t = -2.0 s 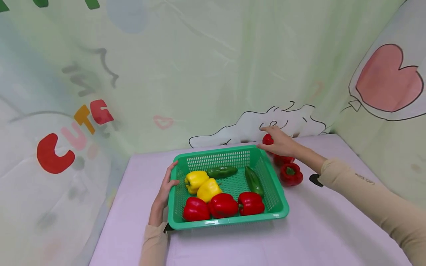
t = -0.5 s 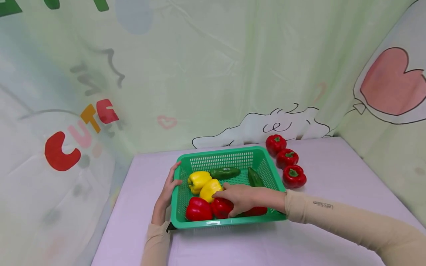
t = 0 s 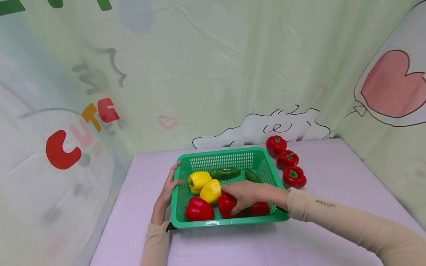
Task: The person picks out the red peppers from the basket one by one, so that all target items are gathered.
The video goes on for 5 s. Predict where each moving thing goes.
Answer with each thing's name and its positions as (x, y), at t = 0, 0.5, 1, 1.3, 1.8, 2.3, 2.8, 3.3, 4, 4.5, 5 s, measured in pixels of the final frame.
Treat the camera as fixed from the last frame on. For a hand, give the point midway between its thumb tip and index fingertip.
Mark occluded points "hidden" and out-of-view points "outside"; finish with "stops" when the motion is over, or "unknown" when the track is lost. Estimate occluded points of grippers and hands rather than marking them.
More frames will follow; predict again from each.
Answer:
red bell pepper: (227, 205) (231, 202) (229, 204) (229, 204) (230, 203) (233, 190) (241, 183) (242, 176) (252, 153) (258, 145) (266, 140)
right hand: (236, 203) (244, 194) (238, 202) (238, 206) (239, 204) (241, 190) (249, 181) (250, 174) (263, 152) (270, 143) (279, 139)

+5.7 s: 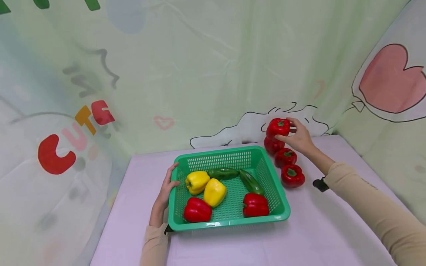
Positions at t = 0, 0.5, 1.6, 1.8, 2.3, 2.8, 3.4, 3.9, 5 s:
red bell pepper: (278, 129) (293, 126) (295, 140) stops
right hand: (292, 126) (306, 124) (309, 140) (309, 140) (310, 138) (305, 134) (278, 149) (257, 179) (255, 203)

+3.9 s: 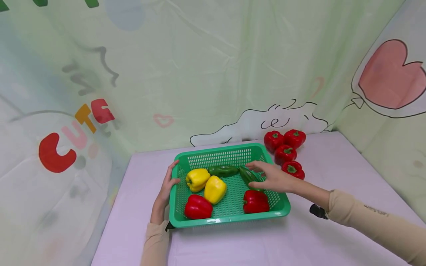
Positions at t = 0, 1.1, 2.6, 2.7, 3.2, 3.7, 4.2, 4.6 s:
red bell pepper: (256, 202) (252, 201) (252, 195) (254, 191) (261, 171) (284, 148) (305, 139) (312, 143)
right hand: (257, 176) (255, 200) (261, 194) (261, 191) (271, 170) (295, 145) (314, 137) (323, 140)

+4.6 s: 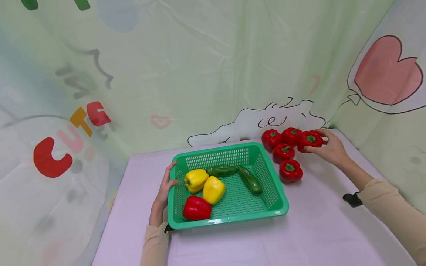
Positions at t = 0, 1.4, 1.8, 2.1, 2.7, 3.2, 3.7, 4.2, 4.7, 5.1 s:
red bell pepper: (310, 141) (307, 151) stops
right hand: (320, 138) (318, 148) (315, 149) (317, 146) (292, 144) (264, 155) (238, 173) (209, 191) (201, 200) (198, 206)

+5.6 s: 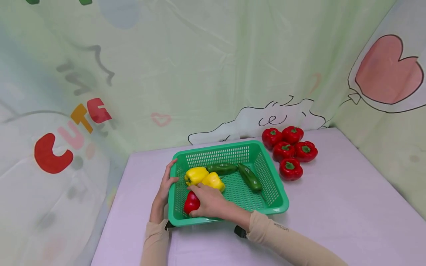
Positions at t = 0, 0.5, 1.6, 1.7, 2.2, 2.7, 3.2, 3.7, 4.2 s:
red bell pepper: (192, 203) (199, 194) (237, 167) (239, 165) (257, 157) (287, 152) (315, 154) (318, 162) (317, 168)
right hand: (199, 201) (207, 192) (247, 167) (250, 165) (269, 158) (299, 150) (325, 152) (329, 161) (328, 167)

